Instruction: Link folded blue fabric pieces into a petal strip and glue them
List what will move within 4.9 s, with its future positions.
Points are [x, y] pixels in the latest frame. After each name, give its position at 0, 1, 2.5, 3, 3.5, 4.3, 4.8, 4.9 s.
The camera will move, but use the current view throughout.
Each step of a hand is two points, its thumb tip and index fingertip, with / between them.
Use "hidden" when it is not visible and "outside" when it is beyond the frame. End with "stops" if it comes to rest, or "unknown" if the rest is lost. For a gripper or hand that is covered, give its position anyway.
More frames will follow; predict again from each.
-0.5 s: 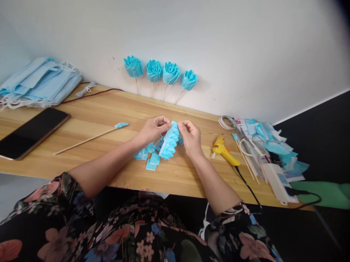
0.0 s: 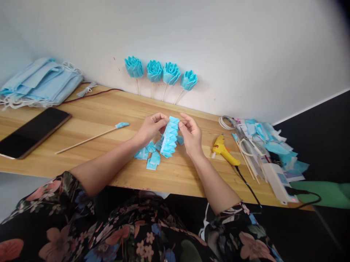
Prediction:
blue fabric petal strip: [170, 138] [169, 140] [170, 135] [173, 128] [176, 127] [177, 133] [175, 128] [177, 128]
left hand: [170, 119]/[167, 124] [174, 124]/[168, 126] [172, 120]/[169, 121] [170, 122]/[171, 120] [174, 121]/[167, 122] [177, 131]/[172, 131] [170, 116]/[167, 126] [172, 117]/[167, 128]
right hand: [179, 122]/[180, 114] [181, 120]/[179, 113] [179, 122]/[178, 124] [195, 116]/[191, 128] [187, 119]/[180, 120] [175, 125]/[176, 113] [176, 124]/[179, 132] [178, 122]/[181, 131]

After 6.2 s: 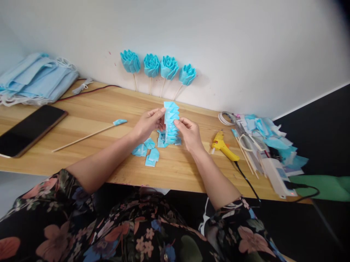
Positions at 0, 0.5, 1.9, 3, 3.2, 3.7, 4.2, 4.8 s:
left hand: [169, 108]/[164, 120] [174, 122]/[168, 124] [171, 111]/[167, 122] [175, 124]/[170, 118] [175, 124]/[169, 118] [177, 128]/[171, 121] [173, 121]/[168, 116] [168, 113]/[167, 111]

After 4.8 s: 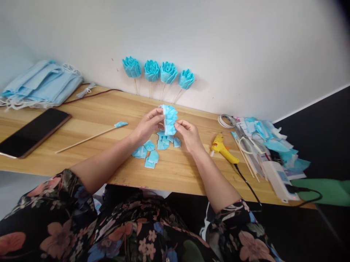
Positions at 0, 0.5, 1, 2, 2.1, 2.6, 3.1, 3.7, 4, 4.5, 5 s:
blue fabric petal strip: [170, 119] [162, 115] [159, 118] [159, 117] [159, 116] [159, 117] [160, 117] [162, 116] [163, 118] [167, 123] [168, 124]
left hand: [167, 115]/[167, 114] [151, 98]/[159, 107] [148, 97]/[150, 106] [146, 93]/[152, 104] [145, 93]/[154, 104] [146, 95]/[152, 105] [150, 100]/[155, 108] [156, 105]/[160, 114] [157, 103]/[161, 115] [163, 110]/[165, 120] [167, 114]/[164, 126]
right hand: [173, 124]/[174, 127] [171, 128]/[171, 131] [169, 130]/[169, 133] [169, 129]/[170, 132] [169, 129]/[170, 132] [169, 129]/[169, 133] [169, 129]/[169, 132] [171, 126]/[171, 130] [171, 126]/[171, 130] stops

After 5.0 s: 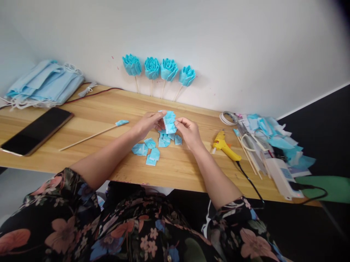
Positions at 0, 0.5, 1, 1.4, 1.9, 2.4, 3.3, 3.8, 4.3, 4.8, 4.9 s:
left hand: [167, 111]/[165, 123] [169, 117]/[165, 124] [171, 118]/[165, 125] [172, 124]/[167, 127] [177, 123]/[168, 126] [176, 122]/[169, 125] [175, 122]/[168, 127] [173, 116]/[168, 123] [168, 113]/[163, 120] [171, 114]/[168, 119] [173, 121]/[170, 119]
right hand: [174, 122]/[173, 125] [174, 120]/[174, 125] [180, 116]/[178, 126] [174, 119]/[175, 125] [175, 120]/[179, 127] [175, 120]/[172, 125] [173, 122]/[171, 124] [173, 121]/[176, 125] [180, 115]/[174, 122] [172, 120]/[175, 126] [172, 120]/[174, 126]

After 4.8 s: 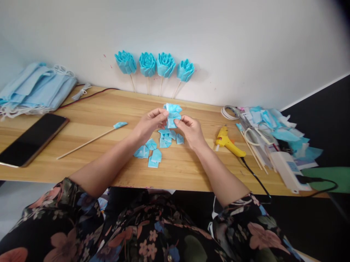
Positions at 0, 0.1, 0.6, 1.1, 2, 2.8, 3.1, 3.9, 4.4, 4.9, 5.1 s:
blue fabric petal strip: [173, 115] [173, 116] [175, 117] [170, 113] [164, 104] [160, 99] [162, 101] stops
yellow hot glue gun: [228, 143] [228, 143] [228, 143] [228, 143] [228, 143] [225, 139] [225, 117] [191, 121] [189, 122] [191, 121] [191, 121]
left hand: [170, 113]/[168, 119] [174, 120]/[170, 118] [176, 124]/[172, 120] [170, 116]/[167, 112] [164, 107]/[161, 102] [159, 105]/[156, 98] [162, 108]/[160, 100] stops
right hand: [173, 120]/[175, 125] [172, 120]/[175, 125] [172, 121]/[170, 121] [171, 121]/[171, 126] [200, 101]/[195, 105] [231, 146]/[230, 132] [213, 123]/[213, 124] [187, 129]/[183, 133] [184, 130]/[182, 136] [186, 129]/[185, 136] [187, 129]/[186, 136]

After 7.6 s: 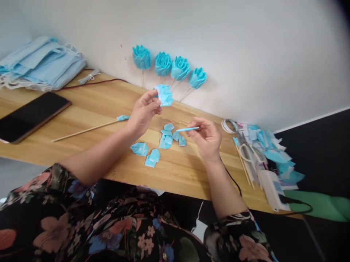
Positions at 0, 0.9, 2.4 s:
folded blue fabric piece: [188, 130] [194, 125] [189, 147]
right hand: [189, 132]/[193, 123] [192, 127]/[191, 121] [206, 119]/[198, 131]

